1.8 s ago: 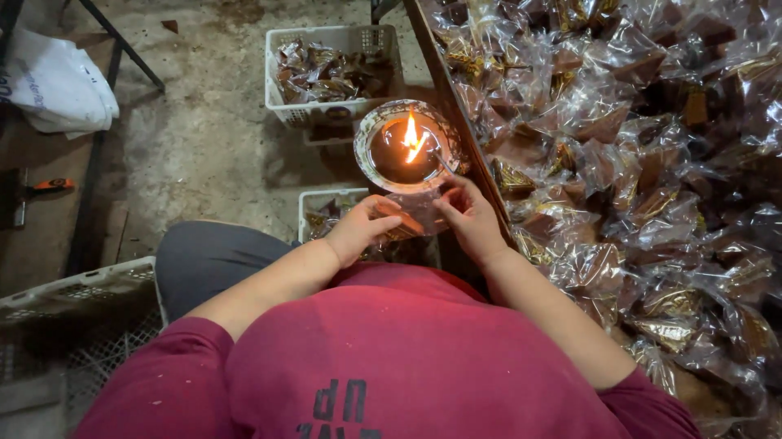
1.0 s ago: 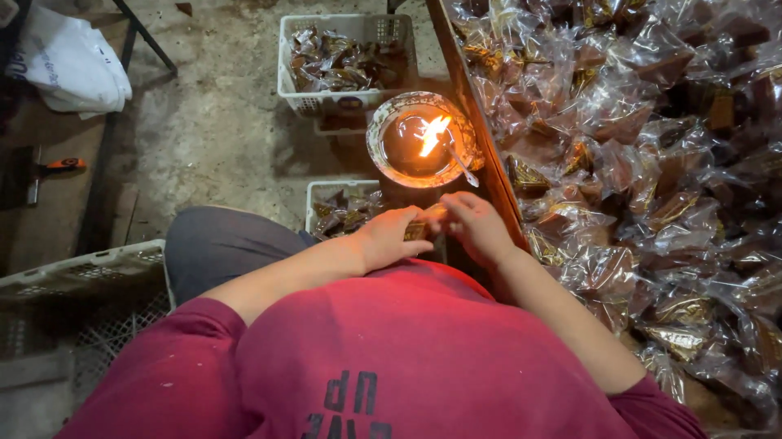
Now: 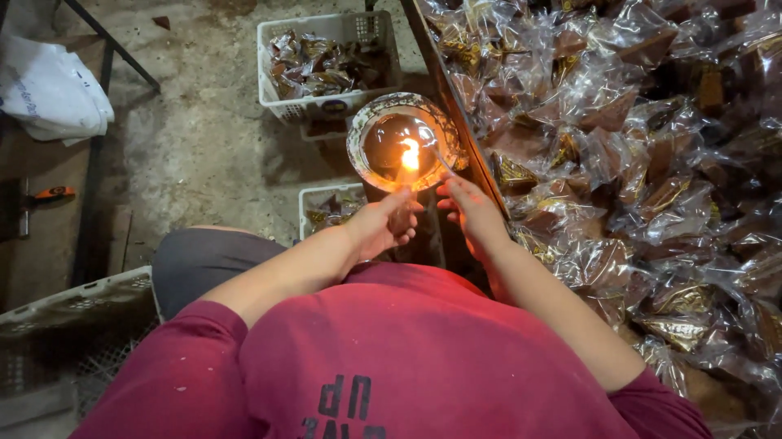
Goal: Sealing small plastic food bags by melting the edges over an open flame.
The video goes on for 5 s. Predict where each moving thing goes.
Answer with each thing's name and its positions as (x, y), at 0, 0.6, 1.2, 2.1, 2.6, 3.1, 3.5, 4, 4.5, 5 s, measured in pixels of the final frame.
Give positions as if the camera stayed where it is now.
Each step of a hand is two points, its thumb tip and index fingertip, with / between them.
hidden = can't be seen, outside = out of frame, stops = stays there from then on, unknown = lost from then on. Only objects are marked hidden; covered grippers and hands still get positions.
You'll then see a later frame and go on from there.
small clear bag of brown food: (402, 205) (402, 229) hidden hidden hidden hidden hidden hidden hidden hidden
small clear bag of brown food: (514, 172) (514, 172) (508, 161) (393, 219) (410, 221) (397, 195) (405, 197) (411, 233) hidden hidden
small clear bag of brown food: (563, 148) (563, 148) (563, 148) (563, 148) (563, 148) (563, 148) (563, 148) (563, 148) (561, 152) (475, 188)
left hand: (410, 189)/(419, 209) (403, 215)/(400, 199) (334, 190)/(333, 180) (388, 207)/(383, 206) (421, 249)/(413, 224) (410, 202)/(411, 201) (415, 210)/(419, 209) (407, 222)/(407, 208) (336, 204)/(308, 200) (371, 197)/(401, 217)
right hand: (448, 181)/(443, 175) (432, 194)/(439, 195) (482, 170)/(502, 162) (420, 213)/(424, 200) (451, 183)/(450, 183) (469, 170)/(463, 162) (447, 181)/(442, 173) (411, 217)/(419, 236) (543, 195)/(553, 172) (482, 191)/(476, 166)

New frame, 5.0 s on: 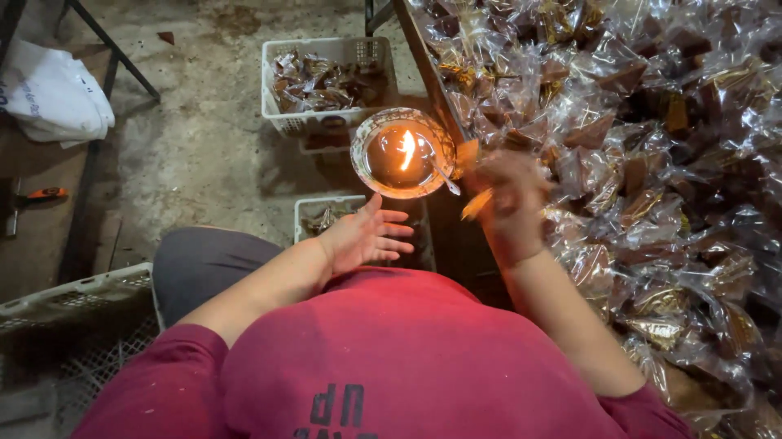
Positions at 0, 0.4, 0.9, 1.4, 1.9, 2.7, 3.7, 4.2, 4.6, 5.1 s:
small clear bag of brown food: (479, 183) (404, 218) (399, 227) (409, 222) (409, 196) (425, 218) hidden hidden hidden hidden
small clear bag of brown food: hidden (523, 205) (523, 205) (523, 205) (523, 205) (523, 205) (524, 208) (431, 209) (405, 222) (407, 217)
left hand: (379, 193)/(404, 216) (402, 233)/(397, 197) (403, 220)/(388, 216) (421, 250)/(417, 231) (409, 207)/(417, 216) (422, 229)/(424, 216) (362, 222)/(360, 198) (404, 218)/(398, 192) (381, 200)/(412, 206) (398, 214)/(392, 200)
right hand: (483, 188)/(479, 165) (424, 212)/(454, 169) (422, 220)/(426, 217) (438, 195)/(438, 187) (484, 171)/(485, 158) (433, 202)/(432, 203) (510, 207)/(513, 186) (449, 195)/(454, 174) (421, 217)/(424, 214) (425, 214)/(440, 185)

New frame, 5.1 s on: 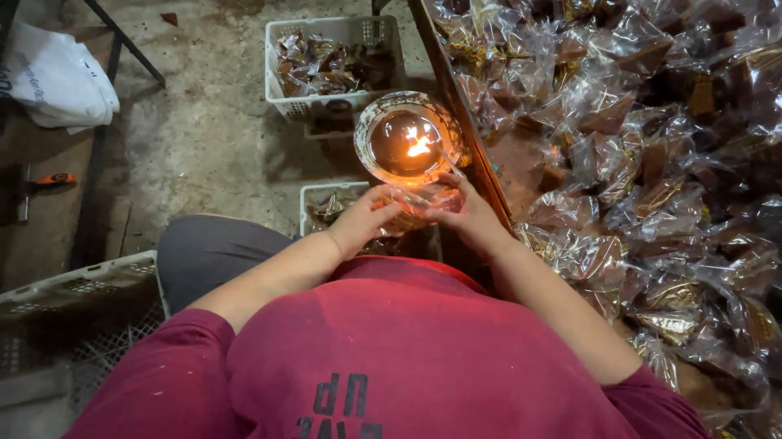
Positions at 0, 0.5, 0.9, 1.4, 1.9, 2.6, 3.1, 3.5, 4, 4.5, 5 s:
small clear bag of brown food: (413, 210) (414, 223) (416, 226) (406, 182) (424, 215) (320, 194) (296, 200) hidden hidden hidden hidden
left hand: (403, 207)/(398, 192) (404, 207)/(399, 213) (422, 239)/(416, 211) (413, 188)/(408, 199) (427, 227)/(428, 222) (323, 185)/(308, 178) (296, 192)/(285, 186) (314, 212)/(295, 201) (314, 202)/(296, 193) (318, 225)/(306, 221) (328, 193)/(329, 193)
right hand: (431, 207)/(447, 176) (427, 204)/(428, 182) (431, 199)/(432, 209) (460, 176)/(468, 162) (440, 190)/(437, 190) (491, 181)/(516, 156) (486, 196)/(497, 174) (493, 198)/(501, 179) (490, 197)/(497, 176) (489, 202)/(504, 178) (596, 161)/(606, 166)

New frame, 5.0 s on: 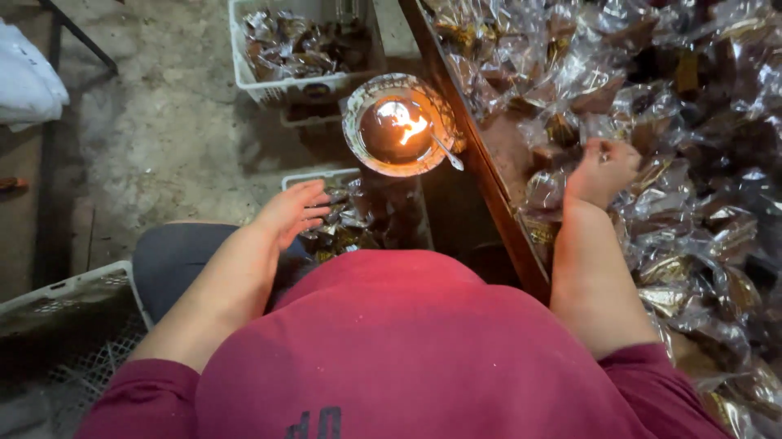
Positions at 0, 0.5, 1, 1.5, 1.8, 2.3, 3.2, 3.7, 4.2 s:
small clear bag of brown food: (602, 137) (420, 188) (405, 204) (406, 218) (397, 212) (416, 203) (426, 200) (389, 225) hidden
small clear bag of brown food: hidden hidden (547, 154) (547, 154) (547, 154) (547, 154) (547, 154) (522, 151) (490, 149)
left hand: (323, 185)/(321, 183) (420, 198)/(414, 171) (409, 206)/(405, 196) (402, 211)/(397, 211) (393, 200)/(382, 185) (433, 225)/(424, 199) (435, 211)/(427, 192) (393, 209)/(383, 199) (390, 197)/(381, 186)
right hand: (590, 139)/(600, 144) (460, 160)/(457, 163) (438, 188)/(443, 189) (417, 205)/(419, 192) (419, 193)/(423, 208) (432, 172)/(431, 172) (435, 171)/(429, 172) (469, 154)/(476, 148) (512, 150)/(511, 155)

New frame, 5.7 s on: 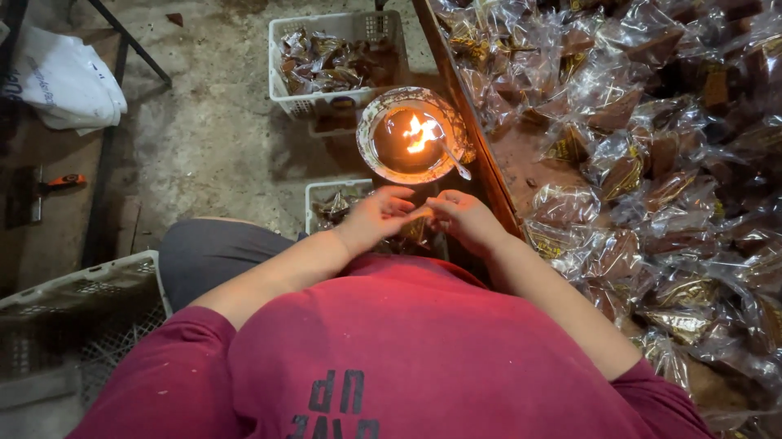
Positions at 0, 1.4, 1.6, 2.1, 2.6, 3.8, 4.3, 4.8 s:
small clear bag of brown food: (415, 223) (437, 202) (421, 211) hidden hidden hidden hidden hidden
small clear bag of brown food: (617, 167) (617, 167) (617, 167) (623, 162) (507, 139) (424, 205) (419, 175) (436, 202)
left hand: (412, 224)/(410, 196) (429, 207)/(432, 204) (415, 202)/(411, 183) (393, 207)/(373, 208) (403, 195)/(416, 196) (412, 206)/(410, 185) (426, 186)/(431, 192) (437, 222)/(441, 215)
right hand: (421, 202)/(431, 214) (445, 176)/(444, 186) (423, 201)/(430, 215) (543, 151)/(564, 147) (511, 150)/(539, 126) (442, 188)/(450, 204) (479, 160)/(480, 163) (443, 180)/(440, 183)

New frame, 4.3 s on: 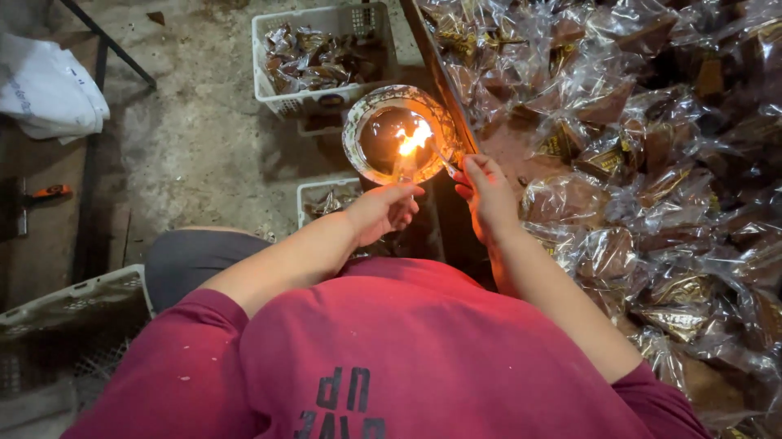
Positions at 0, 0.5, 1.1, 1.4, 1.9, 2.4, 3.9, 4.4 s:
small clear bag of brown food: (404, 177) (422, 205) (392, 235) (376, 225) hidden hidden hidden hidden
small clear bag of brown food: (565, 200) (565, 200) (565, 200) (565, 200) (565, 200) (565, 200) (397, 209) (386, 219)
metal spoon: (445, 162) (445, 162) (445, 156) (443, 150) (442, 144) (443, 151) (429, 171) (429, 171)
left hand: (413, 187)/(419, 192) (426, 224)/(430, 215) (393, 225)/(388, 225) (371, 215)/(360, 217) (318, 210)/(311, 212) (303, 210)/(298, 210) (380, 210)/(389, 191) (368, 194)/(392, 195)
right hand: (467, 159)/(468, 161) (430, 181)/(428, 183) (459, 162)/(459, 185) (454, 161)/(458, 183) (453, 160)/(457, 179) (450, 169)/(455, 185) (409, 209)/(414, 201) (393, 217)/(391, 215)

